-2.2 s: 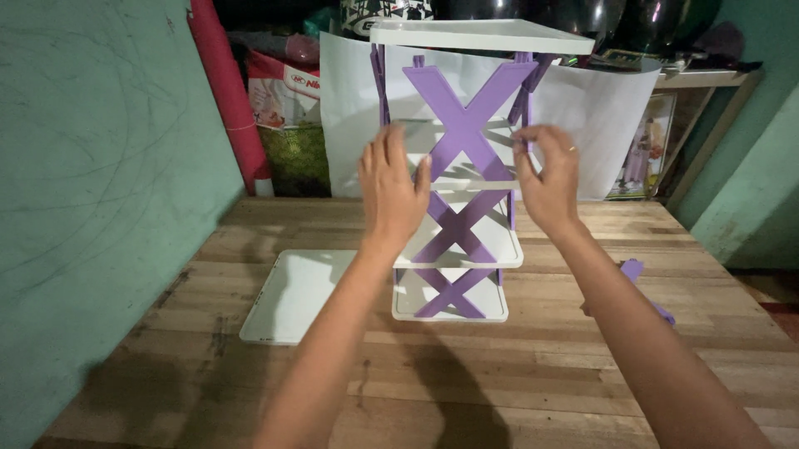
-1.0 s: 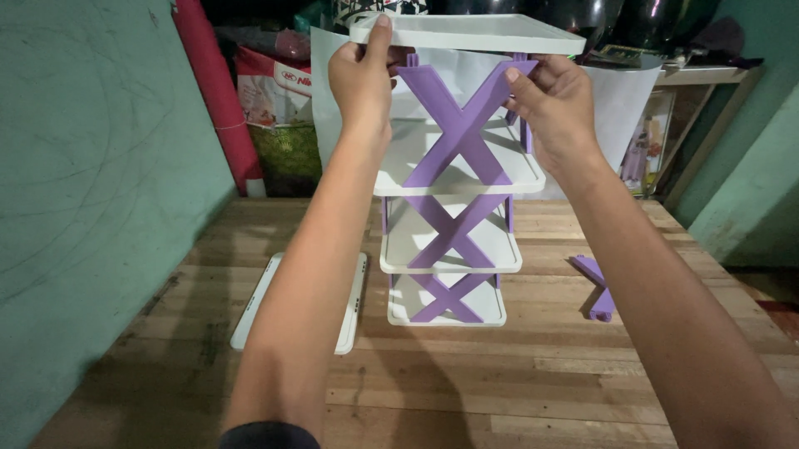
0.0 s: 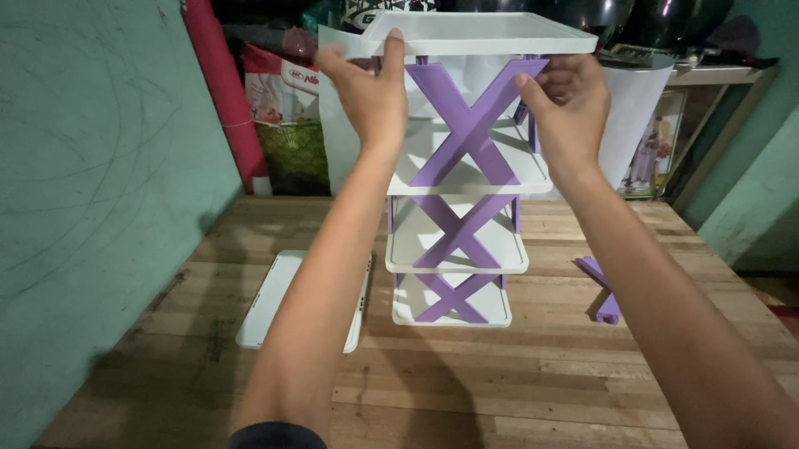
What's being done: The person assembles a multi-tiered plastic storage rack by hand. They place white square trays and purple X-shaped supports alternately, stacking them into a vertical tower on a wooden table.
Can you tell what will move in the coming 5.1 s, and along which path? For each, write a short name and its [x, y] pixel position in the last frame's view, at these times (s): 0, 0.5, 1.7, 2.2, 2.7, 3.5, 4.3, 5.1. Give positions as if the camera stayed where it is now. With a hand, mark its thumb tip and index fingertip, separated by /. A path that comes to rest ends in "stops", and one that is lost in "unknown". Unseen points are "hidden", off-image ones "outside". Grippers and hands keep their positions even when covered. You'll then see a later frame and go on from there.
white and purple tiered plastic rack: [462, 182] [459, 180] [450, 174] [448, 173] [448, 174] [448, 174] [459, 171] [467, 170]
left hand: [396, 33]/[346, 40] [411, 77]/[411, 30] [429, 86]/[403, 40] [428, 84]/[405, 41] [430, 82]/[408, 40] [425, 79]/[408, 42] [516, 111]/[483, 31] [510, 102]/[485, 37]
right hand: [522, 79]/[548, 67] [467, 101]/[503, 40] [430, 91]/[445, 43] [433, 92]/[444, 46] [431, 90]/[444, 45] [430, 96]/[443, 45] [509, 95]/[534, 39] [507, 93]/[538, 43]

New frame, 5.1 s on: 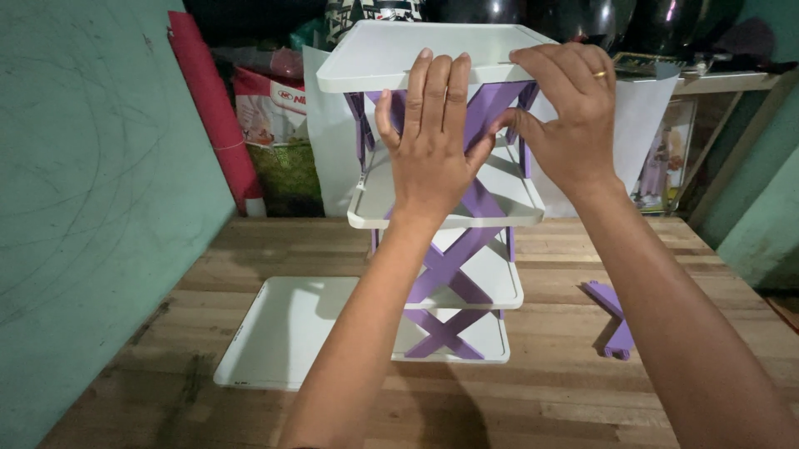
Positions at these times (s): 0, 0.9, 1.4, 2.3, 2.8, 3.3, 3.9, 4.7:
white and purple tiered plastic rack: [447, 207] [445, 207] [444, 207] [443, 216] [438, 217] [435, 219] stops
left hand: [495, 129]/[460, 61] [508, 122]/[466, 60] [497, 131]/[465, 62] [474, 166]/[458, 105] [373, 222]/[362, 190] [375, 228]/[362, 207] [400, 257]/[395, 220] [474, 286]/[466, 234]
right hand: [489, 121]/[521, 66] [488, 123]/[523, 63] [490, 122]/[523, 65] [499, 127]/[526, 59] [480, 226]/[482, 185] [472, 247]/[482, 202] [465, 224]/[510, 182] [501, 212]/[539, 171]

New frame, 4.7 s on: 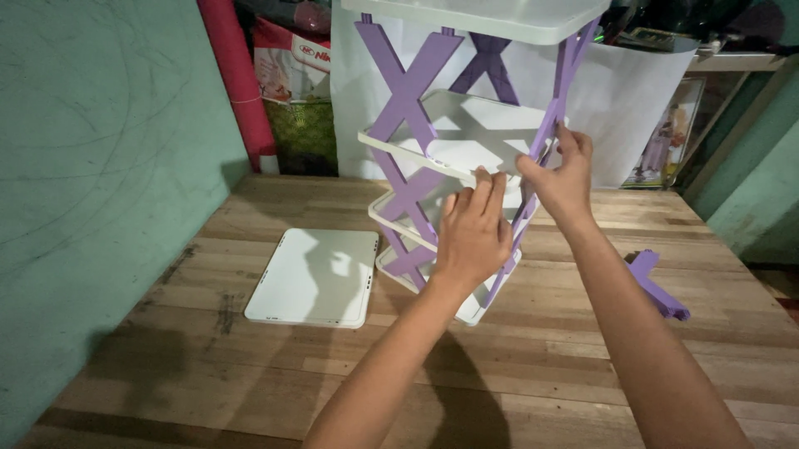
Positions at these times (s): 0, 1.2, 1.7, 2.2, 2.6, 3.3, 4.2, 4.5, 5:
white and purple tiered plastic rack: [462, 160] [473, 166] [475, 168] [476, 163] [467, 161] [445, 154] stops
left hand: [500, 221]/[497, 173] [433, 173]/[408, 145] [439, 178]/[414, 152] [427, 175]/[414, 152] [405, 105]/[373, 60] [413, 41]/outside [412, 56]/[392, 15] [410, 56]/[395, 19] [412, 59]/[397, 23]
right hand: [523, 162]/[559, 126] [556, 149]/[551, 131] [554, 144]/[550, 139] [562, 137]/[568, 143] [579, 101]/[583, 79] [425, 83]/outside [426, 65]/[436, 19] [426, 62]/[436, 18] [419, 59]/[434, 17]

